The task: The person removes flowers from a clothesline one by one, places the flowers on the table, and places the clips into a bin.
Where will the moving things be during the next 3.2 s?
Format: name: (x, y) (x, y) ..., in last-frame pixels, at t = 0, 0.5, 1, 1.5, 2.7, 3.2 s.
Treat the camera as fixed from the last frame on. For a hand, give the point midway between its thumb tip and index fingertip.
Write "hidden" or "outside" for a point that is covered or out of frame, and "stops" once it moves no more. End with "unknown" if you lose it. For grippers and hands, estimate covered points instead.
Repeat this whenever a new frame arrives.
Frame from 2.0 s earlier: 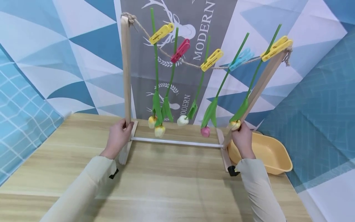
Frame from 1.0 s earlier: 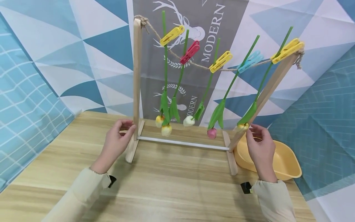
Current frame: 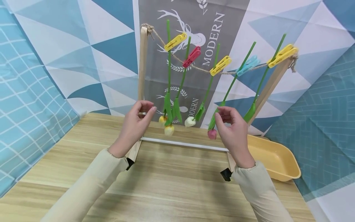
yellow tulip: (169, 94) (169, 94) (169, 94) (168, 95) (163, 99) (161, 102)
left hand: (151, 107) (156, 92) (163, 76) (167, 64) stops
right hand: (215, 112) (202, 96) (186, 67) (176, 40) (172, 37) (177, 35)

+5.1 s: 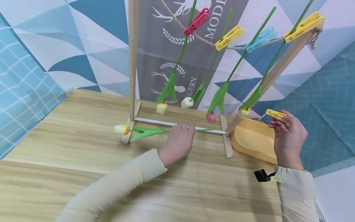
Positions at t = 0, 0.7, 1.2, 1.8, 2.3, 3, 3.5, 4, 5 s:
yellow tulip: (158, 131) (170, 138) (171, 138) (171, 139) (171, 143) stops
yellow clothespin: (277, 115) (259, 131) (246, 133) (241, 136) (242, 141) hidden hidden hidden hidden
left hand: (188, 134) (196, 143) (195, 144) (192, 146) (192, 148) (186, 147) (175, 142) (166, 138) (150, 127)
right hand: (282, 112) (262, 129) (248, 130) (237, 137) (239, 143) (239, 142) (239, 133) (226, 132) (204, 130)

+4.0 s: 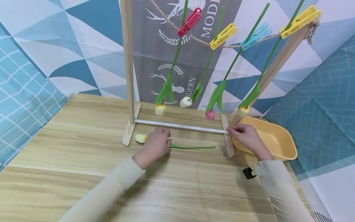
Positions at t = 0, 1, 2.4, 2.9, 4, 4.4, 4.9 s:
pale yellow tulip: (170, 76) (170, 76) (170, 76) (170, 76) (172, 77) (172, 84) (172, 85)
left hand: (166, 140) (149, 128) (159, 87) (162, 78) (171, 54) (177, 51) (181, 47)
right hand: (226, 131) (204, 130) (198, 96) (194, 77) (192, 20) (194, 11) (191, 8)

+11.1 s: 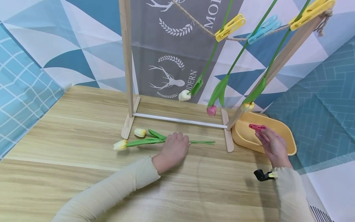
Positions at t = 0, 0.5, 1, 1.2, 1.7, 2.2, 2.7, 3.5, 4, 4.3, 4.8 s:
pale yellow tulip: (160, 141) (163, 144) (165, 146) (166, 146) (167, 147) (168, 147) (166, 152) (164, 151) (154, 150) stops
red clothespin: (257, 128) (253, 128) (249, 128) (247, 129) (246, 131) (244, 132) stops
left hand: (183, 145) (186, 148) (188, 151) (189, 152) (190, 153) (187, 153) (187, 153) (185, 151) (180, 151) (180, 149) (173, 144)
right hand: (261, 128) (257, 126) (252, 127) (250, 128) (247, 130) (245, 132) (244, 135) (244, 136) (245, 132) (248, 126) (246, 126)

